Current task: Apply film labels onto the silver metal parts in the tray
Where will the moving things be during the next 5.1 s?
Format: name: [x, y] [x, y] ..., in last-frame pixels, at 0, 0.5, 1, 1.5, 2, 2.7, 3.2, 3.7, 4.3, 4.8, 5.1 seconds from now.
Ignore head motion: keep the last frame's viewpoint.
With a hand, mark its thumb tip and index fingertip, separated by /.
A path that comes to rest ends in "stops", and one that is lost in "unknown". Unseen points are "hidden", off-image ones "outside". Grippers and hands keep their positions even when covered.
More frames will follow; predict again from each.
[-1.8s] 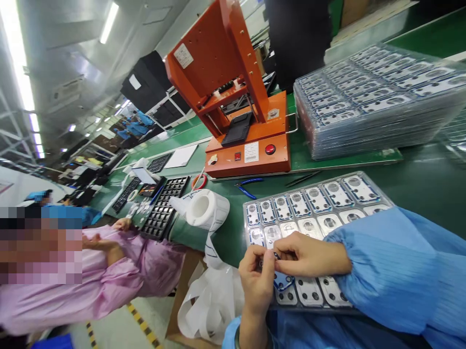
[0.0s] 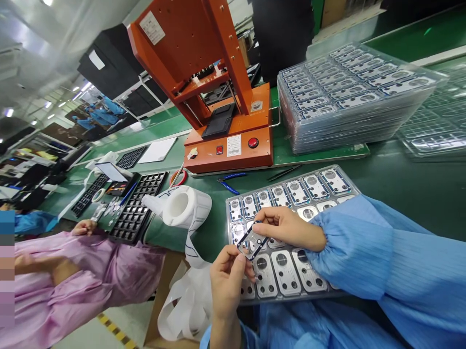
left hand: [242, 253]/[243, 258] [243, 252]/[243, 260] [243, 254]/[244, 261] [243, 255]/[243, 264] [244, 256]/[246, 264] [244, 256]/[248, 262] [245, 256]/[248, 262] [244, 255]/[248, 263] [244, 256]/[249, 264] [241, 255]/[249, 265] [240, 254]/[248, 269]

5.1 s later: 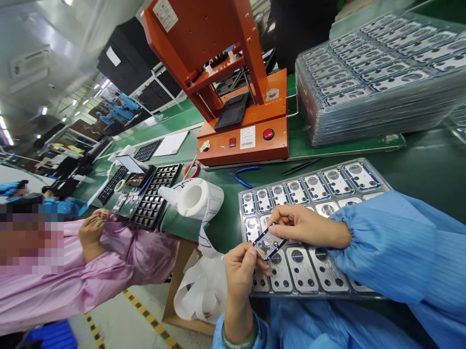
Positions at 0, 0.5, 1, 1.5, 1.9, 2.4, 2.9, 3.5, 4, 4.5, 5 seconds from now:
silver metal plate with blue film: [269, 241] [268, 243] [268, 242] [266, 233] [260, 231] [259, 231] [256, 226] [252, 234] [252, 234] [252, 234] hidden
left hand: [254, 247]/[261, 262] [255, 246]/[260, 257] [257, 247]/[260, 254] [264, 247]/[260, 245] [251, 236]/[249, 233] [252, 237]/[244, 230] [247, 224]/[250, 210] [222, 253]/[217, 248] [213, 245]/[198, 244] [214, 249]/[207, 241] [213, 264]/[204, 259]
right hand: [269, 231]/[273, 231] [268, 230]/[272, 231] [268, 229]/[273, 230] [268, 223]/[272, 224] [266, 223]/[271, 229] [271, 225]/[271, 225] [274, 218]/[271, 224] [272, 240]/[269, 243] [263, 229]/[264, 231] [207, 216]/[198, 201] [190, 223]/[189, 208]

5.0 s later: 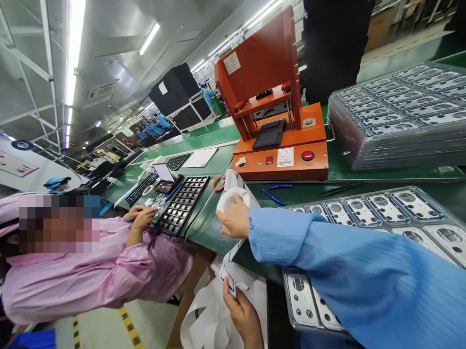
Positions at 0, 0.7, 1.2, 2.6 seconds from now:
white roll of film labels: [234, 202] [225, 208] stops
left hand: [239, 282]/[229, 274] [237, 291]/[224, 285] [232, 291]/[209, 288] [235, 288]/[228, 289]
right hand: [224, 231]/[223, 215] [230, 220]/[225, 216] [235, 260]/[235, 251] [234, 273]/[229, 270]

